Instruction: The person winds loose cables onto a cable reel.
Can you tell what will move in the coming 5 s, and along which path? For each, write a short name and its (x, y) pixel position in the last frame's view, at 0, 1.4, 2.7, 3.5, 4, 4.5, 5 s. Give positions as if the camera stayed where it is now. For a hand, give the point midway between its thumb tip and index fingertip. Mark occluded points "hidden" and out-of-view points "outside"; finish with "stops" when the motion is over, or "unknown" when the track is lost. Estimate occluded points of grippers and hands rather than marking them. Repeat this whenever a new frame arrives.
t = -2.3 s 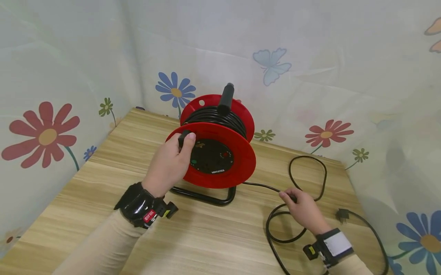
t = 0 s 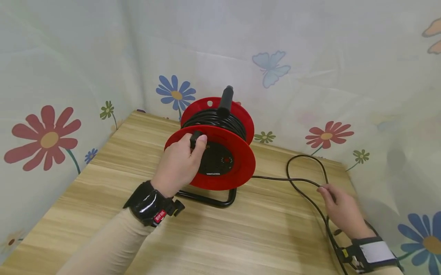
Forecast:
black power cable with plug: (320, 188) (310, 193) (302, 196) (293, 195) (289, 195) (286, 196) (314, 195)
left hand: (206, 146) (227, 151) (241, 159) (250, 170) (251, 173) stops
right hand: (320, 188) (307, 192) (294, 194) (283, 192) (279, 192) (276, 193) (316, 199)

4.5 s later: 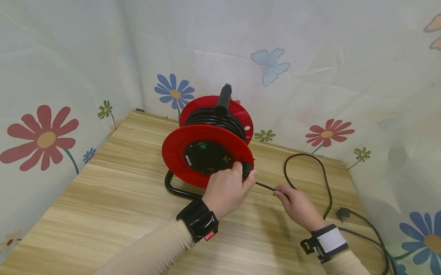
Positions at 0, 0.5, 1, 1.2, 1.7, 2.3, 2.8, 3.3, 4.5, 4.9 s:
black power cable with plug: (286, 195) (314, 194) (331, 198) (332, 197) (329, 200) (325, 200) (316, 200) (314, 200) (306, 202) (303, 201)
left hand: (250, 175) (250, 175) (251, 176) (250, 176) (250, 184) (247, 188) (243, 191) (239, 193) (227, 197) (221, 197)
right hand: (276, 192) (316, 198) (339, 205) (335, 202) (326, 200) (318, 199) (312, 199) (306, 200) (294, 200) (288, 199)

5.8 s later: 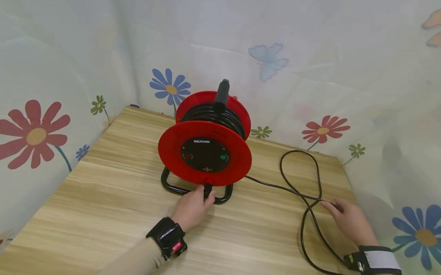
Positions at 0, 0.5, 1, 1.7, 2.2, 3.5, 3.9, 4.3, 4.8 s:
black power cable with plug: (314, 199) (314, 200) (310, 201) (305, 202) (301, 201) (285, 198) (280, 196) (282, 195) (308, 198)
left hand: (213, 195) (212, 194) (209, 190) (196, 190) (189, 187) (172, 168) (171, 163) stops
right hand: (326, 205) (322, 203) (313, 203) (299, 199) (292, 196) (272, 194) (266, 193) (271, 192) (332, 184)

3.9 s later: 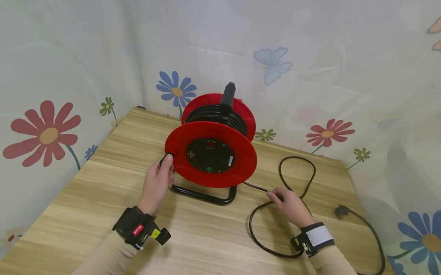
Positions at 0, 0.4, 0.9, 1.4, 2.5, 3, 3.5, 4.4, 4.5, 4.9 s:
black power cable with plug: (284, 199) (286, 197) (312, 200) (321, 200) (316, 193) (312, 196) (307, 197) (295, 198) (295, 197) (290, 197)
left hand: (177, 163) (178, 164) (178, 164) (178, 163) (180, 155) (183, 150) (188, 146) (198, 143) (199, 143) (206, 143)
right hand: (270, 194) (275, 194) (337, 186) (347, 187) (320, 194) (314, 193) (305, 195) (290, 197) (289, 197) (284, 195)

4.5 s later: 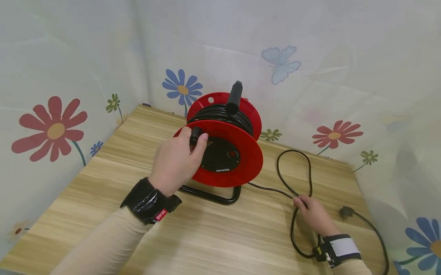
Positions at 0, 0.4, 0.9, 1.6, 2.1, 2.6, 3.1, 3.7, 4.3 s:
black power cable with plug: (300, 199) (295, 199) (289, 198) (283, 197) (279, 196) (277, 196) (275, 196) (277, 192) (293, 194)
left hand: (205, 142) (212, 142) (221, 144) (235, 148) (241, 152) (244, 155) (249, 159) (254, 168) (258, 173)
right hand: (294, 198) (288, 197) (281, 195) (274, 194) (270, 193) (267, 192) (263, 191) (258, 189) (303, 197)

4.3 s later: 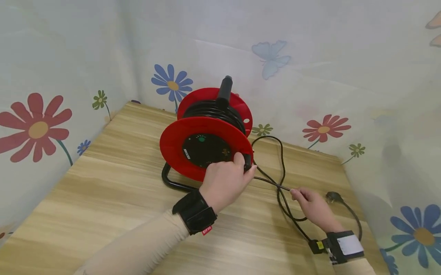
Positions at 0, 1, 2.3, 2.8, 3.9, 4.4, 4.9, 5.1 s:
black power cable with plug: (284, 189) (305, 189) (291, 190) (295, 197) (316, 186) (321, 191) (341, 192) (350, 193)
left hand: (248, 169) (248, 169) (233, 188) (223, 190) (214, 190) stops
right hand: (293, 191) (312, 192) (285, 193) (288, 199) (319, 189) (333, 177) unknown

